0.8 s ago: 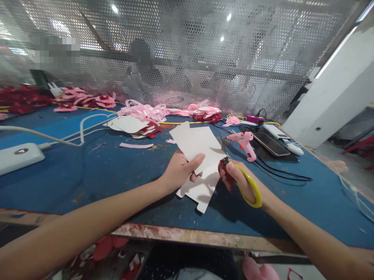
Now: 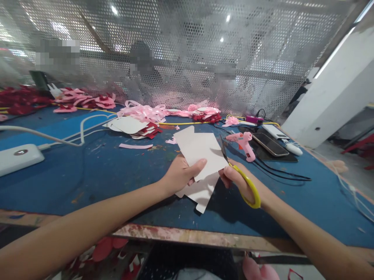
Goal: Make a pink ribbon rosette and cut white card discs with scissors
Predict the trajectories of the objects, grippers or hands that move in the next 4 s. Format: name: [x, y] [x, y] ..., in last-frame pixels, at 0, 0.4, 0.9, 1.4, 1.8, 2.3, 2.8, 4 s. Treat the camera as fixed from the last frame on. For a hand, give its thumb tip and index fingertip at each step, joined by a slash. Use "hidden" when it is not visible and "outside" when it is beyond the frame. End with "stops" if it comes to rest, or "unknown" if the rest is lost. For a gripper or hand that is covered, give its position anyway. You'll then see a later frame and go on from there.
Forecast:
scissors with yellow and red handles: [235, 171] [235, 170] [236, 170] [236, 169] [237, 165] [239, 164] [235, 164] [241, 152]
short white card with red back: [202, 153] [202, 153] [206, 158] [204, 155] [204, 147] [209, 144] [200, 140] [222, 138]
left hand: [208, 161]/[202, 171] [209, 161]/[204, 169] [213, 167]/[210, 173] [213, 165]/[210, 170] [207, 158]/[203, 161] [210, 167]/[211, 165] [198, 146]/[206, 149] [207, 162]/[204, 145]
right hand: [222, 166]/[226, 180] [223, 165]/[230, 180] [222, 168]/[225, 177] [222, 162]/[234, 183] [223, 157]/[240, 184] [228, 152]/[237, 182] [220, 158]/[234, 177] [223, 155]/[232, 157]

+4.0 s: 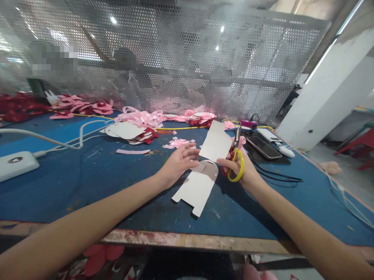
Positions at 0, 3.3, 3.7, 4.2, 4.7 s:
scissors with yellow and red handles: [235, 156] hidden [229, 166] [224, 174] [224, 174]
short white card with red back: [217, 142] [188, 147] [193, 144] stops
left hand: [203, 166]/[199, 150] [198, 163]/[197, 168] [192, 150]/[193, 146] [201, 157]/[197, 143] [201, 157]/[198, 145]

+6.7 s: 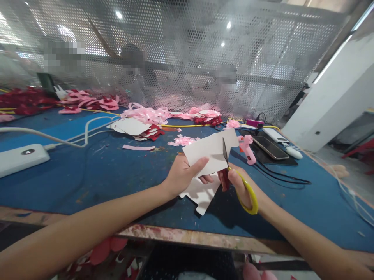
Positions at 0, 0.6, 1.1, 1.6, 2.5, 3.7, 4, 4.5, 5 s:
scissors with yellow and red handles: [233, 174] [235, 173] [245, 176] [232, 178] [230, 162] [238, 166] [234, 164] [240, 156] [243, 152]
short white card with red back: [209, 153] [210, 153] [214, 164] [209, 156] [204, 151] [212, 163] [208, 160] [194, 142] [185, 151]
left hand: [212, 159]/[213, 174] [212, 159]/[213, 172] [219, 168]/[219, 185] [213, 159]/[213, 176] [208, 154]/[208, 165] [217, 167]/[216, 180] [214, 163]/[213, 175] [199, 145]/[193, 147] [194, 161]/[196, 147]
right hand: [227, 170]/[222, 181] [222, 168]/[231, 187] [230, 161]/[217, 176] [226, 169]/[215, 180] [228, 159]/[224, 159] [228, 160]/[229, 159] [227, 160]/[231, 157] [233, 156]/[242, 146] [234, 152]/[245, 147]

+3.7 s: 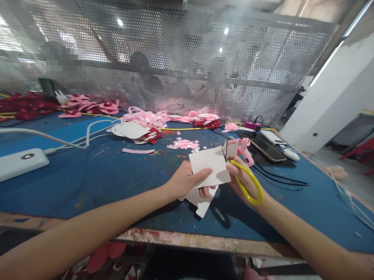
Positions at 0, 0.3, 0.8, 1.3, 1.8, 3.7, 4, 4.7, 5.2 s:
scissors with yellow and red handles: [236, 169] [232, 166] [238, 158] [240, 155] [244, 153] [234, 168] [224, 186] [226, 184] [226, 183]
short white card with red back: [210, 166] [206, 163] [193, 145] [184, 154] [184, 154] hidden hidden hidden hidden
long white card with two tabs: [200, 200] [200, 200] [200, 200] [200, 200] [211, 171] [175, 151] [175, 158] [179, 163] [183, 162]
left hand: [215, 169]/[214, 183] [213, 165]/[212, 177] [197, 148]/[192, 150] [193, 164]/[194, 150] [203, 182]/[211, 185] [198, 153]/[191, 173] [200, 167]/[194, 182] [205, 166]/[196, 184] [208, 166]/[198, 190]
right hand: [226, 163]/[227, 161] [225, 162]/[229, 160] [231, 159]/[239, 149] [231, 154]/[243, 149] [236, 149]/[245, 148] [226, 164]/[226, 157] [210, 192]/[211, 170] [212, 186]/[213, 168] [215, 178]/[219, 174]

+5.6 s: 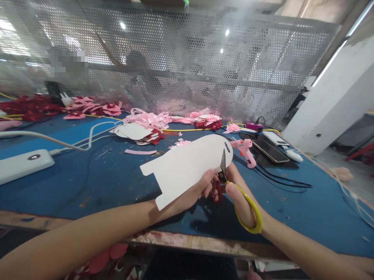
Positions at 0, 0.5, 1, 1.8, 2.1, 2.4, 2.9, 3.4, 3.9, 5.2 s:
scissors with yellow and red handles: [231, 189] [230, 192] [230, 189] [222, 176] [222, 176] [218, 182] [224, 177] [226, 178] [227, 177] [231, 177]
long white card with two tabs: [187, 167] [186, 169] [186, 169] [178, 152] [178, 152] [177, 152] [183, 163] [186, 164] [186, 164] [190, 170]
left hand: [212, 169]/[204, 196] [212, 172]/[201, 196] [212, 173]/[202, 195] [200, 155]/[204, 170] [200, 156]/[202, 172] [198, 155]/[201, 170] [205, 168]/[205, 187] [210, 170]/[207, 194] [210, 168]/[212, 185] [215, 178]/[216, 196]
right hand: [226, 184]/[215, 171] [223, 181]/[215, 177] [215, 180]/[214, 174] [224, 174]/[216, 164] [229, 180]/[217, 168] [218, 180]/[211, 168] [220, 174]/[218, 169] [221, 171]/[220, 168] [218, 174]/[226, 167] [219, 172]/[223, 169]

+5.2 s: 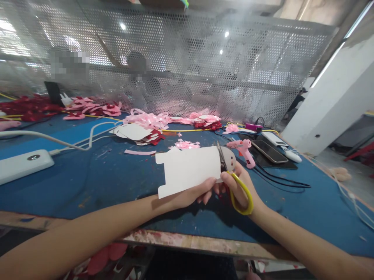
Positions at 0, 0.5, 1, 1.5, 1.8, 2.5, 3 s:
scissors with yellow and red handles: [230, 177] [230, 179] [230, 182] [232, 183] [230, 182] [224, 185] [242, 163]
long white card with two tabs: [190, 170] [191, 169] [191, 167] [192, 145] [181, 136] [189, 133] [194, 143]
rounded card offcut with slot: hidden hidden [227, 161] [229, 160] [226, 161] [224, 175] [225, 212]
left hand: [215, 178]/[215, 196] [214, 177]/[211, 199] [216, 179]/[213, 198] [205, 158]/[209, 157] [195, 149]/[197, 145] [181, 137]/[177, 135] [186, 142]/[185, 141]
right hand: [219, 172]/[222, 169] [222, 168]/[221, 172] [221, 166]/[220, 173] [222, 164]/[222, 172] [218, 167]/[218, 171] [210, 185]/[221, 153] [246, 167]/[224, 150]

